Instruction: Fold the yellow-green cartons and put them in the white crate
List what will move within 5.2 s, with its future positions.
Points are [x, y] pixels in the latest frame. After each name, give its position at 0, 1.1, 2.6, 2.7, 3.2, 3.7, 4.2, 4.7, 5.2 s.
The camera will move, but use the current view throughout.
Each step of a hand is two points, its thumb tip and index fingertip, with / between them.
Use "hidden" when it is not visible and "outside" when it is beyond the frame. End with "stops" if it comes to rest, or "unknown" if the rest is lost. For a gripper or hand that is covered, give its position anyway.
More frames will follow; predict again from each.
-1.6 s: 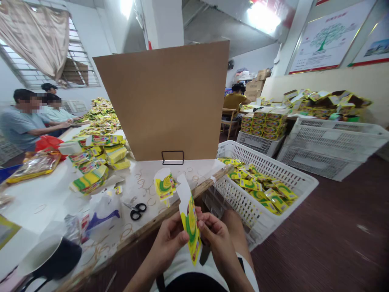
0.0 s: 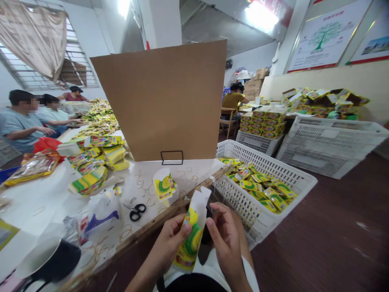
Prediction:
yellow-green carton: [191, 234] [195, 245] [197, 234] [195, 236] [221, 193] hidden hidden hidden hidden
yellow-green carton: [164, 186] [164, 186] [164, 186] [164, 186] [164, 186] [164, 185] [197, 201] [194, 212] [192, 220]
left hand: [193, 223]/[202, 220] [194, 244]/[192, 219] [199, 235]/[198, 213] [197, 233]/[195, 212] [188, 213]/[187, 193] [168, 195]/[172, 193] [198, 236]/[212, 233] [187, 215]/[183, 195] [188, 223]/[199, 207]
right hand: [210, 218]/[212, 206] [205, 220]/[202, 223] [199, 227]/[201, 212] [201, 225]/[200, 210] [232, 206]/[238, 201] [214, 210]/[212, 209] [208, 213]/[205, 209] [202, 217]/[203, 213] [201, 220]/[200, 217]

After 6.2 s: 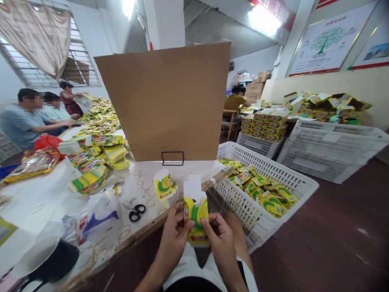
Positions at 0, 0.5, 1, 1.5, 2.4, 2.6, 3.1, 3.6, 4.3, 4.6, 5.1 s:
yellow-green carton: [196, 216] [195, 225] [200, 246] [200, 240] [198, 237] [198, 239] hidden hidden hidden hidden hidden
yellow-green carton: [165, 186] [165, 186] [165, 186] [165, 186] [165, 186] [165, 186] [164, 184] [204, 203] [192, 221] [190, 219] [193, 222]
left hand: [196, 220]/[192, 205] [192, 225]/[187, 202] [200, 246]/[194, 224] [198, 236]/[197, 214] [197, 233]/[196, 210] [197, 233]/[198, 210] [171, 195]/[173, 193] [197, 241]/[209, 232] [191, 232]/[198, 212] [191, 219]/[195, 216] [189, 221]/[183, 200]
right hand: [202, 220]/[203, 222] [202, 223]/[204, 203] [206, 220]/[206, 228] [218, 218]/[204, 214] [204, 221]/[202, 210] [205, 220]/[206, 216] [219, 211]/[219, 209] [210, 216]/[207, 213] [201, 221]/[200, 217] [196, 224]/[196, 222] [199, 225]/[204, 203]

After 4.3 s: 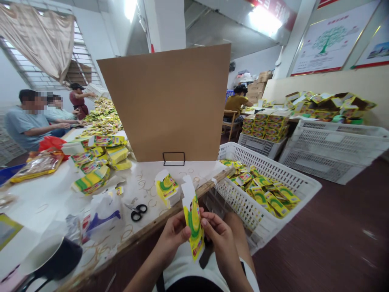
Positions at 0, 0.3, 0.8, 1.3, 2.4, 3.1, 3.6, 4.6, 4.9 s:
yellow-green carton: [193, 221] [191, 219] [194, 221] [196, 244] [197, 242] [196, 237] [198, 242] hidden hidden
yellow-green carton: [166, 187] [166, 187] [166, 187] [166, 187] [166, 187] [166, 187] [166, 187] [199, 206] [199, 211]
left hand: [192, 232]/[199, 212] [192, 218]/[196, 216] [190, 220]/[184, 200] [193, 236]/[194, 221] [197, 237]/[199, 217] [196, 234]/[197, 212] [197, 229]/[200, 213] [188, 230]/[200, 226] [188, 223]/[187, 201]
right hand: [202, 221]/[201, 217] [197, 224]/[197, 222] [200, 224]/[205, 203] [199, 227]/[198, 224] [199, 230]/[197, 216] [200, 228]/[200, 213] [200, 224]/[197, 215] [210, 215]/[206, 212] [207, 217]/[205, 213]

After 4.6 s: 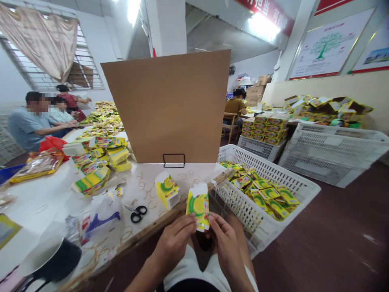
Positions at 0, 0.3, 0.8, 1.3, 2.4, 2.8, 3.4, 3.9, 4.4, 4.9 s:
yellow-green carton: [198, 208] [198, 213] [191, 221] [194, 218] [201, 240] [198, 239] [198, 241] [237, 176] hidden hidden
yellow-green carton: [166, 187] [166, 187] [166, 187] [166, 187] [166, 187] [166, 187] [166, 187] [166, 187] [168, 189] [193, 221]
left hand: [187, 232]/[199, 228] [187, 224]/[186, 203] [189, 222]/[196, 210] [192, 219]/[189, 204] [199, 241]/[196, 210] [195, 237]/[197, 216] [196, 235]/[195, 213] [183, 206]/[179, 188] [171, 203]/[176, 197] [185, 219]/[183, 198]
right hand: [209, 216]/[205, 214] [206, 219]/[204, 215] [200, 222]/[196, 221] [199, 222]/[199, 227] [208, 221]/[206, 208] [200, 228]/[198, 213] [202, 227]/[200, 215] [239, 209]/[246, 205] [213, 213]/[205, 214] [202, 222]/[200, 219]

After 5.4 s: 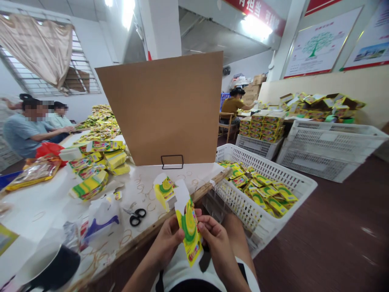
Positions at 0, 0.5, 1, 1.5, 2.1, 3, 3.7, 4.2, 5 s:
yellow-green carton: [188, 227] [187, 223] [193, 229] [196, 244] [196, 238] [227, 198] hidden hidden hidden
yellow-green carton: [164, 189] [164, 189] [164, 189] [164, 189] [164, 189] [164, 189] [205, 208] [194, 226] [199, 217]
left hand: [184, 234]/[195, 212] [188, 218]/[192, 217] [188, 227]/[186, 205] [194, 242]/[188, 206] [194, 235]/[194, 214] [186, 210]/[181, 190] [192, 237]/[203, 230] [189, 226]/[196, 211] [194, 219]/[188, 198]
right hand: [198, 224]/[197, 222] [194, 225]/[196, 232] [199, 228]/[199, 206] [205, 222]/[203, 205] [202, 229]/[199, 215] [235, 206]/[243, 199] [210, 215]/[206, 217] [201, 224]/[200, 224] [204, 221]/[207, 207]

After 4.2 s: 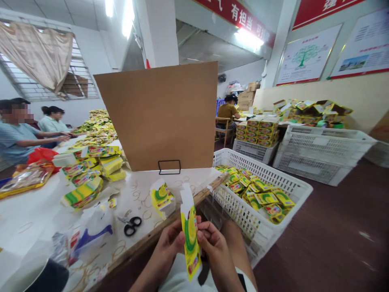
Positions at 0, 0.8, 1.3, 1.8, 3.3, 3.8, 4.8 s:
yellow-green carton: [190, 235] [195, 226] [196, 239] [198, 241] [230, 202] hidden hidden
yellow-green carton: [161, 196] [161, 196] [161, 196] [161, 196] [161, 196] [163, 195] [186, 235]
left hand: [185, 236]/[193, 219] [191, 228]/[185, 205] [190, 250]/[191, 228] [193, 258]/[192, 219] [189, 215]/[187, 194] [173, 204]/[172, 199] [181, 233]/[190, 222]
right hand: [197, 233]/[196, 233] [201, 229]/[205, 215] [202, 238]/[199, 223] [205, 234]/[200, 241] [235, 214]/[239, 204] [214, 218]/[212, 216] [194, 234]/[194, 234]

